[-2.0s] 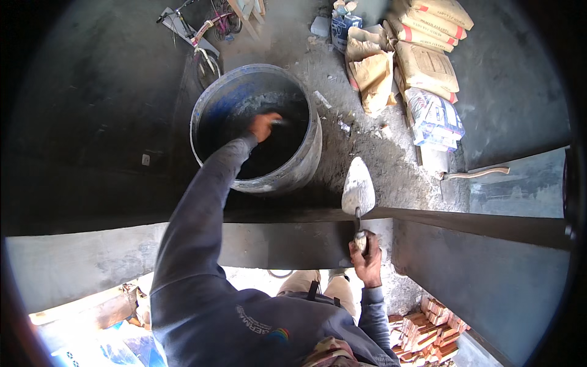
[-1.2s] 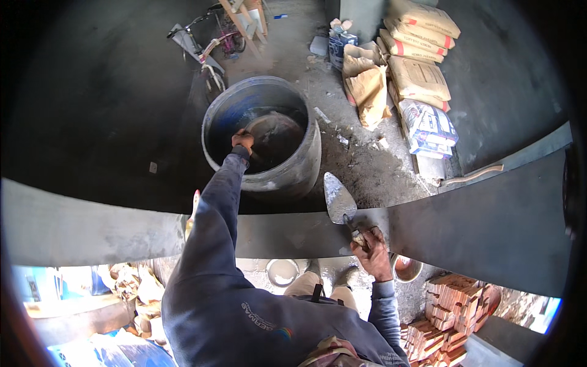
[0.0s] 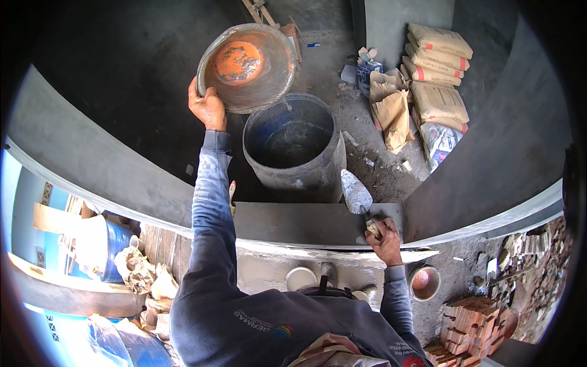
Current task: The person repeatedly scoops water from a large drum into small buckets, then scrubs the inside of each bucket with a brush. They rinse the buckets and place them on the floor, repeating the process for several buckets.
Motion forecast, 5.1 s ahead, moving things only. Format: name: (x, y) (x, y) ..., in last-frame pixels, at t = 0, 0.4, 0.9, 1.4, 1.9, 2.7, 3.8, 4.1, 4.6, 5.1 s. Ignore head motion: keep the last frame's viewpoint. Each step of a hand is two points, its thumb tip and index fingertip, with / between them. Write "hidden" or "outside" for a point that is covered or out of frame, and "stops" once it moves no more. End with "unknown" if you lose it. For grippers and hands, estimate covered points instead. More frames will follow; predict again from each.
wooden-handled trowel: (360, 202) (362, 201) (361, 200) (359, 206) (373, 218) (367, 214) stops
cement-stained orange bucket: (249, 69) (249, 78) (250, 98) (252, 130) (297, 205) (428, 297) (430, 283) (377, 298) (253, 295) (203, 282)
left hand: (210, 88)/(200, 74) (216, 102)/(200, 88) (220, 130)/(202, 115) (215, 163)/(190, 145) (252, 234)/(229, 220) (378, 299)/(380, 290) (282, 300)/(280, 298) (323, 294)/(322, 283) (234, 317)/(228, 304) (201, 318)/(190, 307)
right hand: (369, 235)/(373, 222) (369, 235)/(375, 221) (369, 233)/(376, 221) (372, 238)/(377, 224) (374, 273)/(379, 252) (417, 309)/(412, 309) (421, 295)/(420, 295) (388, 314)/(388, 313) (266, 228)/(272, 225) (227, 190)/(235, 178)

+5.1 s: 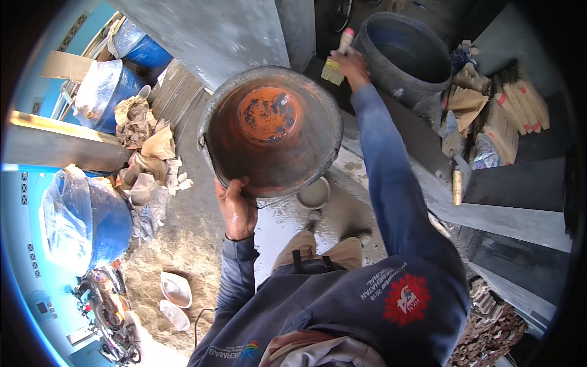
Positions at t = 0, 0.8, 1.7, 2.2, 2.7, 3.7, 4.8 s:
cement-stained orange bucket: (271, 131) (310, 120) (355, 145) (366, 130) (359, 131) (359, 120) (364, 114)
paintbrush with red-tipped handle: (338, 58) (399, 135) (356, 130) (355, 132) (365, 133) (387, 121) (387, 147)
left hand: (242, 180)/(231, 159) (273, 154)/(271, 137) (306, 164)/(310, 137) (307, 136)/(318, 122) (309, 133)/(310, 118) (360, 111)/(365, 94) (356, 100)/(357, 85)
right hand: (333, 55)/(343, 52) (400, 129)/(401, 124) (344, 131)/(351, 127) (351, 121)/(348, 115) (362, 131)/(370, 125) (376, 118)/(382, 115) (385, 146)/(388, 142)

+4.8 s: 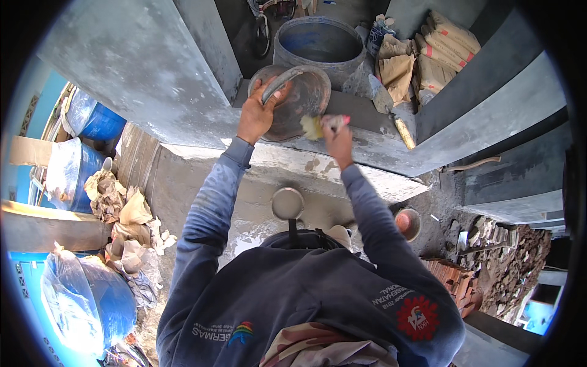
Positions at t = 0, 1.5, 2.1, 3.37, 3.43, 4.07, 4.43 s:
cement-stained orange bucket: (290, 102) (281, 102) (290, 102) (306, 67) (303, 73) (309, 66) (322, 23)
paintbrush with red-tipped handle: (324, 125) (319, 126) (266, 80) (344, 112) (344, 111) (344, 115) (345, 107)
left hand: (278, 93)/(276, 82) (247, 112)/(249, 107) (261, 120)/(257, 102) (315, 76)/(318, 78) (311, 81)/(316, 83) (309, 72)/(320, 70) (310, 32)/(326, 28)
right hand: (323, 125)/(325, 122) (312, 134)/(314, 126) (268, 82)/(267, 77) (338, 122)/(338, 106) (339, 122)/(338, 106) (338, 125)/(337, 110) (339, 117)/(338, 103)

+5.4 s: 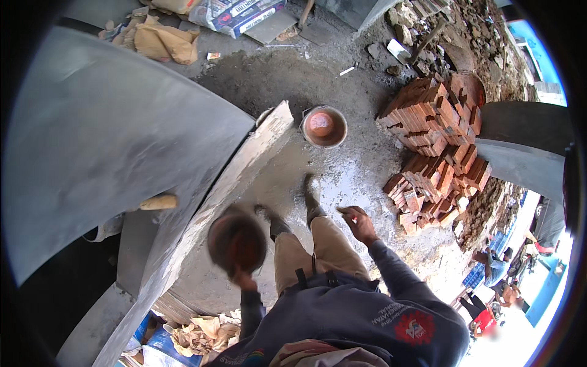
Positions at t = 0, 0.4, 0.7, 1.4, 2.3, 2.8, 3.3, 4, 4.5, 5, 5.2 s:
cement-stained orange bucket: (237, 242) (330, 136) (324, 129) stops
paintbrush with red-tipped handle: (348, 213) (372, 243) (369, 239) (301, 236) hidden hidden hidden hidden hidden (318, 130) (318, 130)
small cement-coated bucket: hidden hidden hidden hidden (352, 318) (352, 318) (352, 318) (350, 319) (324, 306) (292, 272) (279, 222)
left hand: (240, 263)/(234, 261) (313, 136)/(309, 137) (312, 161)/(302, 158) (254, 238)/(259, 243) (344, 271)/(344, 269) (364, 300)/(364, 297) (358, 317)/(357, 312) (366, 320)/(362, 315) (318, 312)/(325, 312) (286, 277)/(288, 269) (279, 279)/(281, 270)
right hand: (344, 218)/(341, 212) (372, 236)/(371, 236) (367, 235)/(366, 234) (296, 238)/(294, 233) (315, 173)/(313, 169) (298, 256)/(296, 250) (331, 285)/(332, 278) (335, 296)/(333, 290) (322, 300)/(317, 294) (297, 277)/(299, 271) (282, 227)/(283, 222)

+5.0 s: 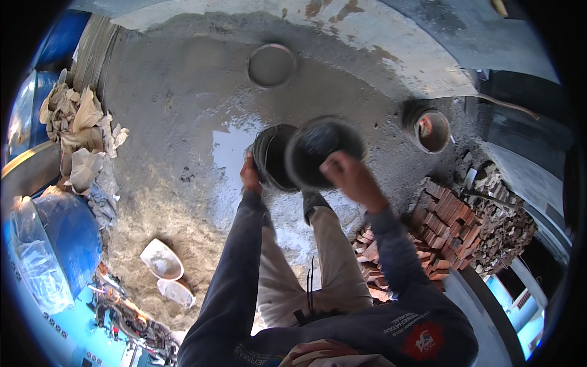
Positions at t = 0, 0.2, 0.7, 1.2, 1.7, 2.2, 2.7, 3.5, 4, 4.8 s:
small cement-coated bucket: (324, 153) (349, 109) (348, 85) stops
small cement-coated bucket: (274, 158) (276, 150) (286, 143) (288, 133) (335, 139) (349, 130) stops
small cement-coated bucket: hidden hidden hidden hidden (263, 138) (280, 145) (307, 157) (325, 175) (317, 170) (314, 157)
small cement-coated bucket: hidden hidden hidden hidden hidden hidden (308, 117) (300, 124) (298, 106) (298, 106)
left hand: (246, 155)/(256, 153) (240, 146)/(250, 144) (250, 134)/(262, 135) (250, 130)/(263, 132) (231, 127)/(242, 128) (243, 133)/(256, 133) (271, 146)/(272, 150) (267, 112)/(279, 120) (247, 88)/(247, 97) (240, 57)/(244, 65)
right hand: (324, 166)/(329, 164) (348, 114)/(351, 114) (309, 115)/(315, 115) (311, 145)/(303, 148) (344, 143)/(343, 149) (312, 154)/(309, 155) (300, 175)/(297, 174) (328, 196)/(325, 195) (323, 177)/(322, 179) (300, 175)/(305, 173)

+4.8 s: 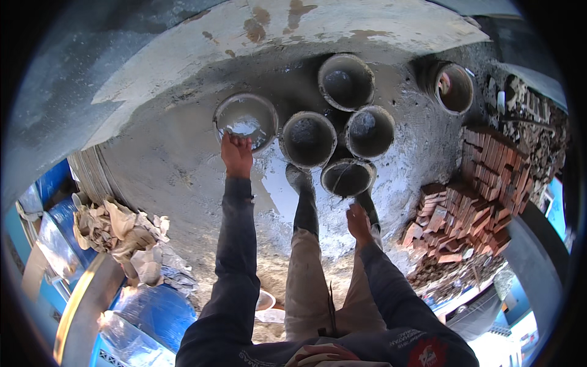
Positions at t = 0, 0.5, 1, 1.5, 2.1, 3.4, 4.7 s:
wide grey water bucket: (246, 123) (256, 210) (286, 216) (279, 228) (311, 230) (369, 209) (415, 118)
left hand: (221, 131)/(231, 137) (211, 220)/(230, 208) (251, 229)/(261, 225) (253, 243)/(263, 236) (277, 232)/(285, 229) (373, 226)/(370, 219) (438, 158)/(421, 143)
right hand: (344, 208)/(348, 201) (232, 245)/(240, 237) (274, 247)/(282, 243) (270, 253)/(278, 248) (317, 243)/(320, 236) (402, 208)/(397, 200) (444, 138)/(434, 130)

